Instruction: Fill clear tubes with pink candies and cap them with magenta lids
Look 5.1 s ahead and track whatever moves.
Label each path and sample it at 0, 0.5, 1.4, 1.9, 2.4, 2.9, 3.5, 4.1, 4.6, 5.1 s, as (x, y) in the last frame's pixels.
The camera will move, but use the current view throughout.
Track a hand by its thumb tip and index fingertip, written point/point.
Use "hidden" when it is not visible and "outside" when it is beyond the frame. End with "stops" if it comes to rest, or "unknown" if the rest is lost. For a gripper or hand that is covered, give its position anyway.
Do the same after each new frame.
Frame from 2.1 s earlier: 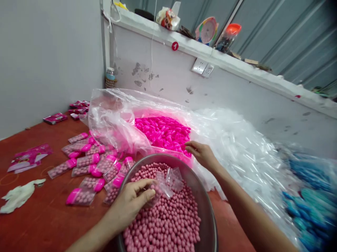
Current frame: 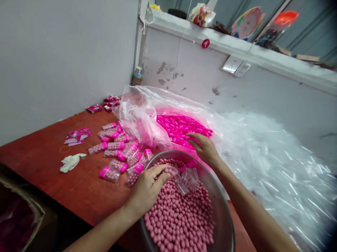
clear plastic tube: (168, 172) (167, 177) (163, 184) (167, 185) (163, 183) (147, 167) (131, 151) stops
magenta flip lid: hidden (176, 176) (170, 183) (178, 185) (172, 180) (155, 163) (138, 147) stops
clear plastic tube: (181, 185) hidden hidden hidden hidden (181, 183) (165, 181) (172, 181) (175, 186) (170, 177)
magenta flip lid: (189, 165) (189, 165) (189, 165) (189, 165) (189, 165) (189, 165) (189, 165) (189, 165) (183, 167) (181, 174)
left hand: (170, 172)/(174, 168) (170, 179)/(177, 174) (167, 185)/(172, 187) (173, 187)/(180, 179) (167, 183)/(176, 175) (152, 154)/(152, 141) (162, 172)/(167, 165) (171, 186)/(178, 179) (174, 187)/(181, 183) (173, 178)/(176, 173)
right hand: (190, 139)/(186, 137) (181, 180)/(174, 171) (177, 188)/(168, 176) (189, 182)/(179, 175) (171, 173)/(161, 172) (189, 184)/(186, 183) (165, 189)/(162, 191) (175, 191)/(173, 183) (191, 165)/(185, 163) (184, 176)/(180, 171)

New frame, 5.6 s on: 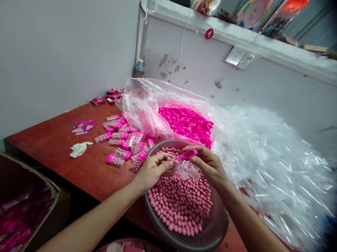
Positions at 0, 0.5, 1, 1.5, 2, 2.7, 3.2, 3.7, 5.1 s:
clear plastic tube: (170, 167) (169, 173) (166, 167) (167, 166) (167, 170) (137, 145) stops
magenta flip lid: (186, 155) (177, 171) (174, 160) (180, 160) (174, 167) hidden hidden hidden hidden
left hand: (175, 162)/(177, 161) (173, 172)/(178, 173) (169, 160)/(174, 154) (170, 162)/(174, 154) (170, 168)/(178, 160) (162, 152)/(164, 142) (174, 169)/(179, 161) (175, 169)/(184, 167) (174, 171)/(180, 167)
right hand: (189, 158)/(186, 152) (179, 174)/(183, 178) (185, 170)/(179, 155) (192, 165)/(189, 157) (176, 166)/(171, 162) (186, 171)/(177, 166) (179, 171)/(182, 173) (181, 170)/(180, 164) (183, 171)/(179, 166)

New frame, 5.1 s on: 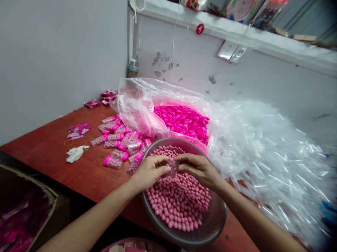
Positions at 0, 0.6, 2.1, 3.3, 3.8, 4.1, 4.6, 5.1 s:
clear plastic tube: (172, 167) (170, 164) (164, 162) (164, 161) (167, 165) (164, 167) (148, 131) (139, 138)
magenta flip lid: hidden hidden (170, 160) (172, 154) (177, 163) (172, 165) (157, 128) (147, 139)
left hand: (170, 169)/(176, 165) (169, 159)/(175, 156) (165, 161)/(171, 158) (162, 156)/(167, 153) (167, 163)/(175, 156) (163, 162)/(170, 157) (151, 133)/(150, 125) (163, 163)/(166, 153)
right hand: (179, 169)/(174, 164) (179, 152)/(174, 146) (175, 161)/(164, 152) (172, 161)/(169, 140) (176, 156)/(168, 153) (169, 157)/(165, 160) (186, 143)/(180, 139) (184, 160)/(181, 160)

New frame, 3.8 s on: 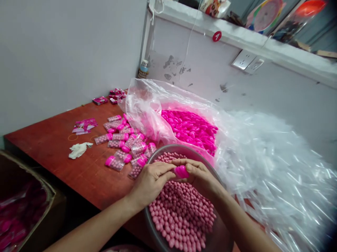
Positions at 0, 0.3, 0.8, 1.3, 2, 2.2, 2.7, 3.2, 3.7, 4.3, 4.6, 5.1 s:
clear plastic tube: (172, 173) (167, 174) (155, 134) (145, 140) stops
magenta flip lid: (181, 172) (176, 172) (164, 132) (152, 142) stops
clear plastic tube: hidden hidden (192, 176) (187, 171) (173, 169) (178, 171) (178, 171) (177, 172) (178, 173) (176, 171) (174, 172) (171, 179)
magenta flip lid: hidden hidden hidden hidden hidden hidden hidden hidden (204, 128) (190, 155) (191, 168) (180, 177)
left hand: (175, 173)/(184, 167) (170, 171)/(178, 166) (160, 139)/(159, 130) (170, 172)/(174, 161) (169, 173)/(173, 159) (174, 175)/(181, 169) (177, 174)/(183, 173) (174, 173)/(180, 169) (174, 174)/(180, 171) (174, 171)/(178, 166) (174, 172)/(179, 166) (175, 179)/(182, 177)
right hand: (186, 167)/(176, 162) (178, 167)/(173, 170) (197, 153)/(189, 147) (189, 170)/(186, 169) (175, 178)/(175, 173) (179, 180)/(178, 171) (182, 185)/(179, 176) (197, 127)/(195, 126) (201, 129)/(201, 129) (197, 150)/(194, 146) (189, 168)/(186, 155) (177, 185)/(182, 183)

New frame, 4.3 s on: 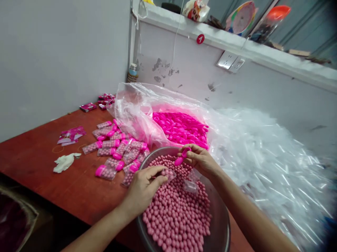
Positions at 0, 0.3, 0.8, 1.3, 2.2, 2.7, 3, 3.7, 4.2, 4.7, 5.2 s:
clear plastic tube: (168, 175) (167, 176) (164, 183) (164, 190) (163, 182) (145, 144) (143, 144) (138, 145) stops
magenta flip lid: (182, 157) (183, 169) (173, 179) (173, 188) (172, 179) (155, 140) (152, 143) (145, 148) stops
clear plastic tube: (191, 186) (191, 186) (191, 186) (191, 186) (191, 186) (191, 186) (187, 185) (160, 187) (173, 181) (171, 183) (169, 174)
left hand: (165, 176)/(170, 170) (166, 177)/(171, 170) (167, 184)/(174, 181) (167, 190)/(171, 195) (165, 182)/(174, 174) (149, 149)/(149, 139) (152, 157)/(152, 146) (158, 167)/(161, 159) (169, 184)/(176, 176) (170, 185)/(178, 189) (167, 176)/(175, 171)
right hand: (187, 152)/(185, 147) (181, 171)/(177, 158) (169, 191)/(174, 187) (169, 197)/(171, 193) (172, 183)/(167, 177) (189, 167)/(182, 160) (190, 188)/(187, 185) (164, 191)/(163, 186) (177, 189)/(173, 170) (176, 195)/(173, 190) (180, 123)/(178, 122)

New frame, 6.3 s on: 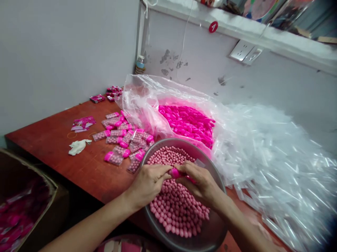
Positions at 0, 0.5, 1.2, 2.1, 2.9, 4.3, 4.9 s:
clear plastic tube: (167, 174) (167, 167) (166, 173) (114, 161) stops
magenta flip lid: (175, 173) (182, 165) (175, 173) (105, 162) stops
clear plastic tube: (200, 164) (200, 164) (200, 164) (193, 172) (183, 169) (173, 162) (173, 162)
left hand: (170, 174)/(178, 175) (168, 162)/(174, 155) (169, 171)/(178, 166) (179, 172)/(183, 159) (164, 161)/(168, 153) (172, 165)/(177, 163) (171, 162)/(176, 161)
right hand: (179, 178)/(175, 176) (192, 176)/(186, 160) (174, 168)/(166, 163) (195, 174)/(197, 172) (183, 170)/(182, 173) (187, 153)/(186, 155) (184, 115)/(187, 118)

